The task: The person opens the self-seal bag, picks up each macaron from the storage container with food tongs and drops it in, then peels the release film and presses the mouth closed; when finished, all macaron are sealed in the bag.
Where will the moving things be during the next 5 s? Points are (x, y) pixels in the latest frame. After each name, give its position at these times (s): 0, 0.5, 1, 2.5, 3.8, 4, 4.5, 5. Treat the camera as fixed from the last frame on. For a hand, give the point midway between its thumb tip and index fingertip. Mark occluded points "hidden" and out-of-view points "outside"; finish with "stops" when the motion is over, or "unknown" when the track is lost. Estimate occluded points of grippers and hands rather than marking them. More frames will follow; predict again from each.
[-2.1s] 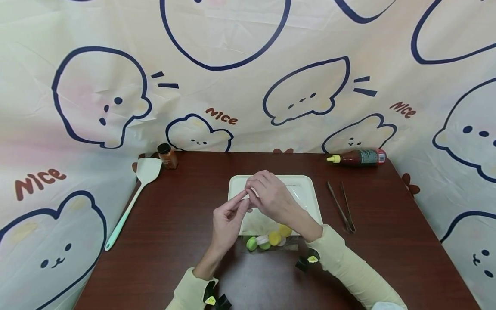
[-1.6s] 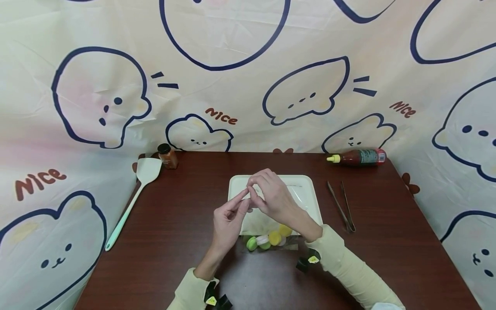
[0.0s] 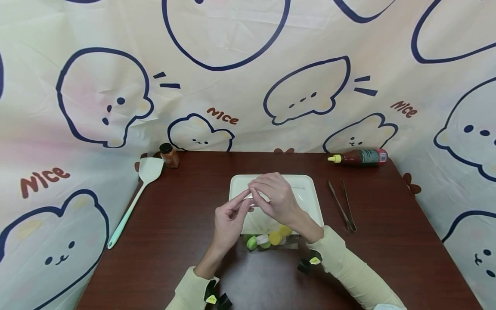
thin clear release film strip: hidden (255, 184) (264, 184) (297, 181) (334, 178) (341, 178) (375, 189) hidden
right hand: (244, 189) (254, 179) (261, 181) (309, 172) (359, 168) (369, 169) (394, 173) (381, 168)

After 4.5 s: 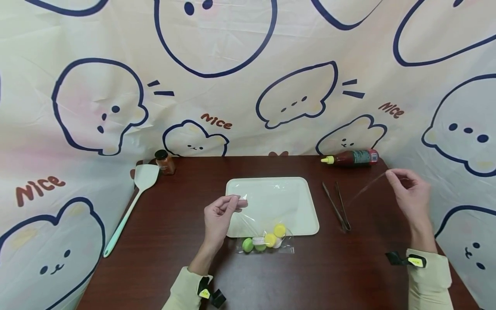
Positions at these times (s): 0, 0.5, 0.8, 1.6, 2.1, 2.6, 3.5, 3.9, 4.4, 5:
right hand: (383, 172) (370, 167) (341, 173) (282, 194) (280, 193) (283, 192) (286, 199) (289, 196) (287, 201) (287, 200)

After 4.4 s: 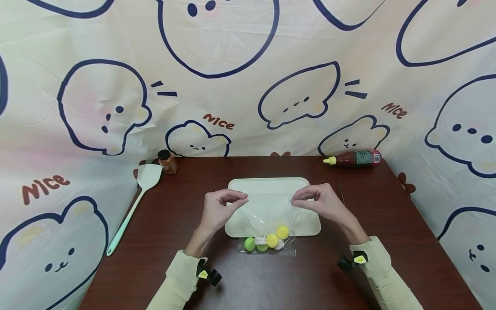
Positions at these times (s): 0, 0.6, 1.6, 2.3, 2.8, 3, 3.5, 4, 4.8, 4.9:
right hand: (288, 201) (289, 200) (263, 194) (241, 202) (242, 205) (243, 204) (248, 203) (252, 203) (258, 204) (259, 204)

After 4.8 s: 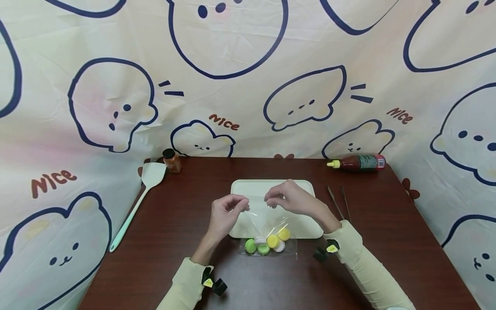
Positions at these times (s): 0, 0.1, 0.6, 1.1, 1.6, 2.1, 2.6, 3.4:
clear self-seal bag of macarons: (268, 228) (268, 228) (268, 228) (266, 229) (261, 232) (231, 230) (201, 223) (198, 210)
left hand: (244, 202) (243, 202) (242, 202) (238, 202) (229, 206) (197, 208) (172, 199) (174, 182)
right hand: (261, 205) (263, 205) (269, 204) (275, 202) (274, 206) (244, 209) (214, 197) (228, 173)

